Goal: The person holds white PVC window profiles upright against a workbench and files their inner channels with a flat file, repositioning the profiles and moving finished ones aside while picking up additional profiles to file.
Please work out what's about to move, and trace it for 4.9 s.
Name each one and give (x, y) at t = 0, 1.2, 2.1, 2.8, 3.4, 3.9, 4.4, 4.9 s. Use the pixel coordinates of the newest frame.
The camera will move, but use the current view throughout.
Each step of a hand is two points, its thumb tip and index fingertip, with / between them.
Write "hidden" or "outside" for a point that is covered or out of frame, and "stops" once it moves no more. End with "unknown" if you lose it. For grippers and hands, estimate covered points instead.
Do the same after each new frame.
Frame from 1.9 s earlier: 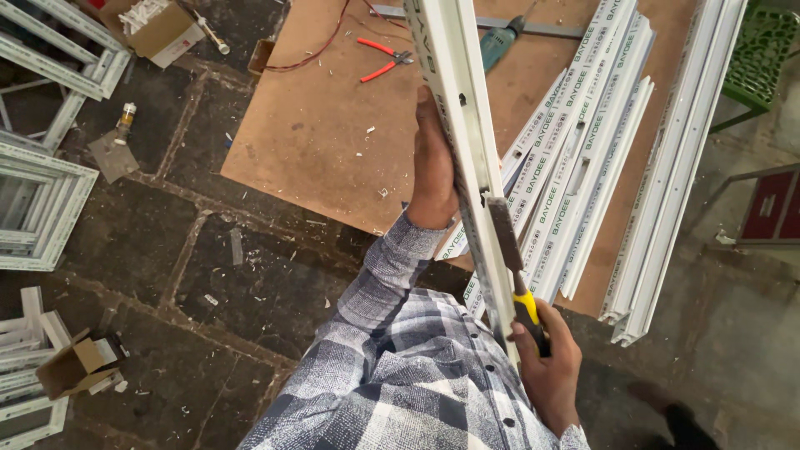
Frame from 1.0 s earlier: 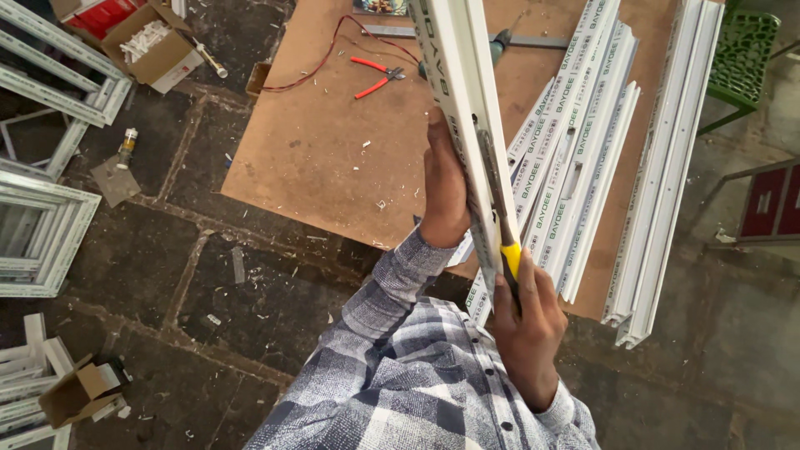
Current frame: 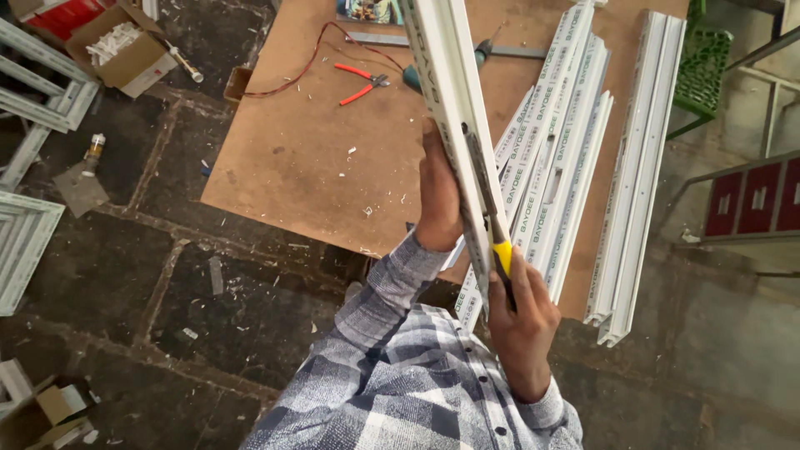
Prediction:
flat file with yellow and black handle: (496, 230) (509, 227) (533, 315) (523, 338) (516, 331) (523, 315) (537, 318) (547, 339)
white PVC window profile: (468, 153) (483, 160) (461, 190) (455, 202) (457, 202) (466, 210) (477, 217) (475, 216)
left hand: (427, 126)/(476, 137) (443, 132)/(493, 157) (468, 167)/(478, 187) (464, 169)/(458, 191) (465, 139)/(465, 200) (489, 157)/(477, 211) (506, 173)/(490, 222) (501, 168)/(487, 216)
right hand: (496, 273)/(516, 248) (507, 270)/(529, 246) (522, 344)/(532, 326) (542, 371)/(538, 336) (533, 362)/(528, 331) (542, 350)/(535, 317) (549, 356)/(544, 320) (559, 383)/(567, 340)

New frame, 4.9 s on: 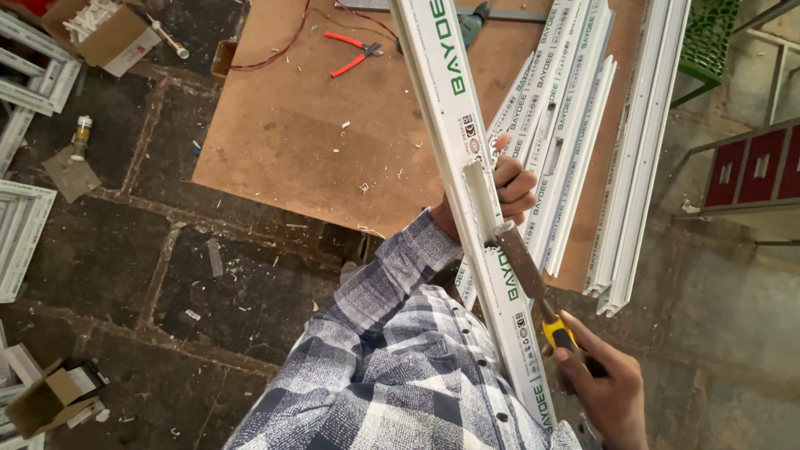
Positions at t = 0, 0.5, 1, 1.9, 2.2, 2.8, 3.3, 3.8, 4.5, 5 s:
flat file with yellow and black handle: (546, 310) (528, 290) (537, 280) (525, 326) (517, 328) (506, 319) (507, 325) (495, 320) (502, 327) (498, 309)
white PVC window profile: (472, 188) (480, 195) (492, 203) (469, 179) (468, 178) (463, 179) (461, 177) (459, 182) (469, 184) (487, 224)
left hand: (499, 137)/(485, 188) (502, 145)/(491, 193) (521, 152)/(500, 200) (492, 120)/(478, 170) (491, 123)/(478, 172) (485, 123)/(470, 174) (480, 127)/(469, 174) (485, 134)/(471, 183) (494, 129)/(479, 177) (515, 167)/(497, 213)
right hand: (557, 352)/(565, 311) (535, 334)/(548, 299) (540, 324)/(555, 289) (541, 368)/(542, 331) (530, 365)/(532, 328) (530, 358)/(509, 325) (526, 365)/(523, 328) (513, 357)/(503, 322) (516, 366)/(520, 330) (511, 350)/(503, 314)

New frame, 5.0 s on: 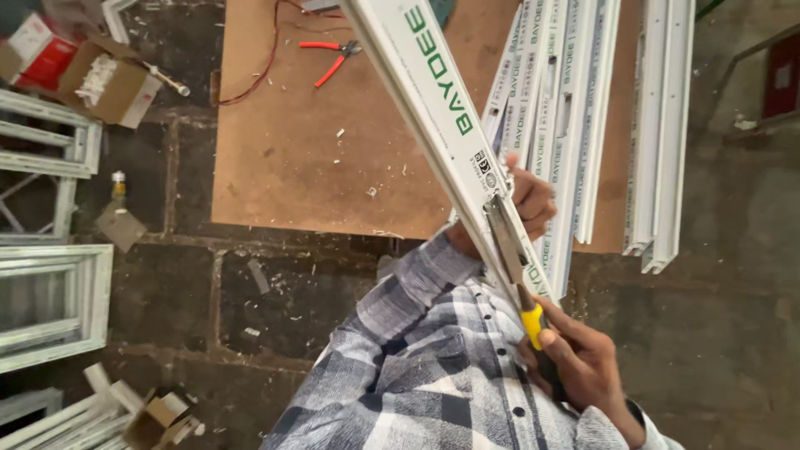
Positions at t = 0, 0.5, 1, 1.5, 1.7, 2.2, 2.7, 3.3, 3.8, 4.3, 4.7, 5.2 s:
flat file with yellow and black handle: (525, 297) (542, 325) (545, 315) (537, 234) (577, 215) (614, 231) (535, 316) (511, 318) (497, 301) (510, 297) (567, 326) (545, 311)
white PVC window profile: (494, 217) (471, 192) (471, 205) (479, 215) (477, 218) (467, 206) (456, 202) (455, 208) (466, 218) (466, 209) (450, 194) (461, 209)
left hand: (512, 152)/(502, 205) (490, 133)/(481, 185) (485, 144)/(479, 196) (489, 161)/(480, 206) (492, 161)/(484, 202) (480, 153)/(471, 198) (473, 147)/(466, 194) (477, 151)/(466, 199) (488, 161)/(474, 211) (484, 154)/(472, 201) (467, 140)/(458, 185) (487, 153)/(473, 201)
right hand: (544, 338)/(532, 301) (561, 362)/(556, 322) (553, 358)/(550, 311) (493, 253)/(527, 247) (522, 219)/(564, 222) (590, 248)/(583, 248) (542, 345)/(539, 305) (519, 342)/(512, 301) (500, 327)/(491, 287) (530, 309)/(503, 271) (569, 349)/(568, 307) (550, 342)/(545, 304)

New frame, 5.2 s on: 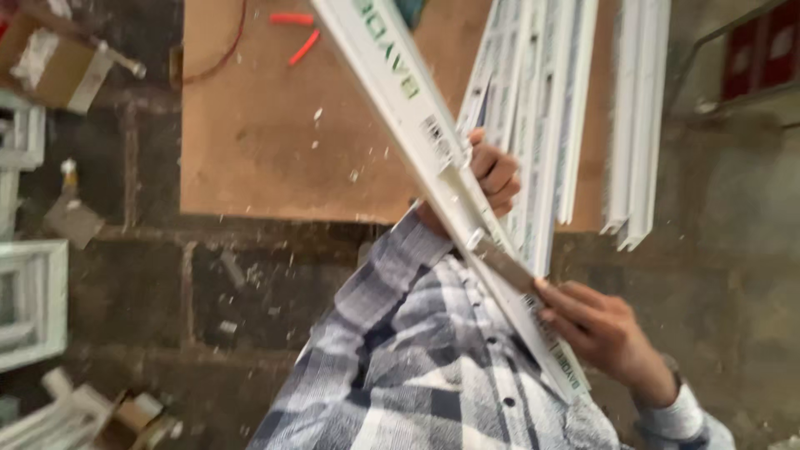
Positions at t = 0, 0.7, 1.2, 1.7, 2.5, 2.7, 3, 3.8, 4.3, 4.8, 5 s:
flat file with yellow and black handle: (538, 290) (564, 277) (532, 243) (518, 247) (537, 280) (558, 285) (554, 282) (574, 278) (610, 300) (606, 299) (606, 292)
white PVC window profile: (452, 190) (447, 178) (465, 191) (457, 204) (514, 114) (534, 145) (539, 140) (577, 127) (624, 133) (634, 136) (643, 141)
left hand: (479, 131)/(465, 181) (465, 121)/(453, 170) (480, 132)/(471, 185) (480, 144)/(464, 193) (502, 92)/(537, 98) (525, 97)/(562, 126) (518, 98)/(559, 129) (537, 92)/(577, 124) (570, 106)/(620, 140) (573, 106)/(631, 136) (585, 121)/(623, 124)
right hand: (543, 320)/(538, 283) (557, 293)/(568, 258) (528, 266)/(536, 230) (526, 264)/(526, 236) (511, 283)/(532, 286) (533, 287)/(550, 290) (538, 288)/(554, 287) (561, 279)/(576, 266) (607, 320)/(605, 286) (606, 325)/(605, 283) (604, 316)/(605, 275)

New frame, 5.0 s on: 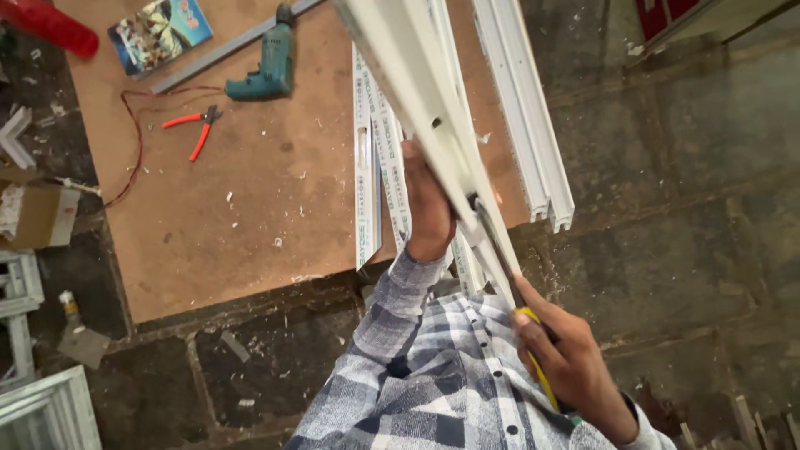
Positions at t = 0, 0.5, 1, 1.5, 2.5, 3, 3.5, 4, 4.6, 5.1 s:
flat file with yellow and black handle: (516, 296) (543, 315) (539, 324) (535, 322) (548, 242) (544, 212) (537, 224) (534, 215) (522, 172) (554, 273)
white PVC window profile: (452, 160) (457, 174) (465, 186) (480, 176) (403, 107) (404, 87) stops
white PVC window profile: (506, 81) (506, 81) (506, 81) (506, 81) (506, 81) (506, 81) (506, 81) (506, 81) (501, 44) (500, 150)
left hand: (402, 155)/(457, 138) (405, 157)/(487, 171) (412, 165)/(488, 179) (434, 162)/(484, 156) (421, 50)/(396, 40) (741, 257)/(781, 208) (717, 301)/(747, 254) (703, 337)/(730, 290) (550, 296)/(551, 264) (466, 124)/(492, 132)
right hand: (518, 322)/(513, 278) (551, 349)/(545, 299) (545, 350)/(542, 305) (553, 343)/(526, 304) (520, 237)/(539, 242) (617, 160)/(646, 162) (502, 216)/(526, 214) (494, 219)/(521, 217) (510, 179)/(527, 167) (526, 286)/(534, 272)

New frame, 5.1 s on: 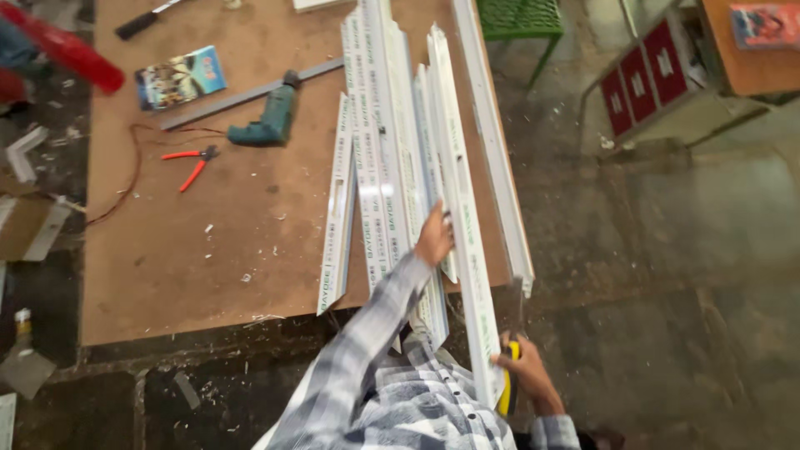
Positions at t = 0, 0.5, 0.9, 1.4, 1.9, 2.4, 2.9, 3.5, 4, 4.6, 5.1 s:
flat file with yellow and black handle: (514, 340) (526, 366) (431, 313) (385, 312) (394, 320) (383, 333) (375, 340) (364, 350) (349, 317) (348, 281) (385, 321)
white PVC window profile: (462, 212) (466, 177) (310, 177) (211, 203) (198, 213) (188, 225) (188, 235) (195, 224) (209, 225) (240, 233) (216, 210)
left hand: (439, 187)/(464, 198) (449, 155)/(480, 167) (274, 161)/(344, 152) (172, 189)/(263, 173) (154, 202)/(253, 181) (134, 211)/(240, 188) (135, 223)/(243, 198) (149, 213)/(251, 192) (170, 206)/(263, 189) (223, 209)/(313, 188) (193, 187)/(280, 184)
right hand: (485, 350)/(495, 337) (508, 361)/(515, 367) (435, 351)/(434, 309) (395, 348)/(393, 306) (406, 358)/(406, 312) (397, 370)/(384, 319) (380, 377)/(384, 339) (376, 403)/(374, 357) (355, 348)/(352, 320) (357, 315)/(359, 283) (388, 357)/(396, 320)

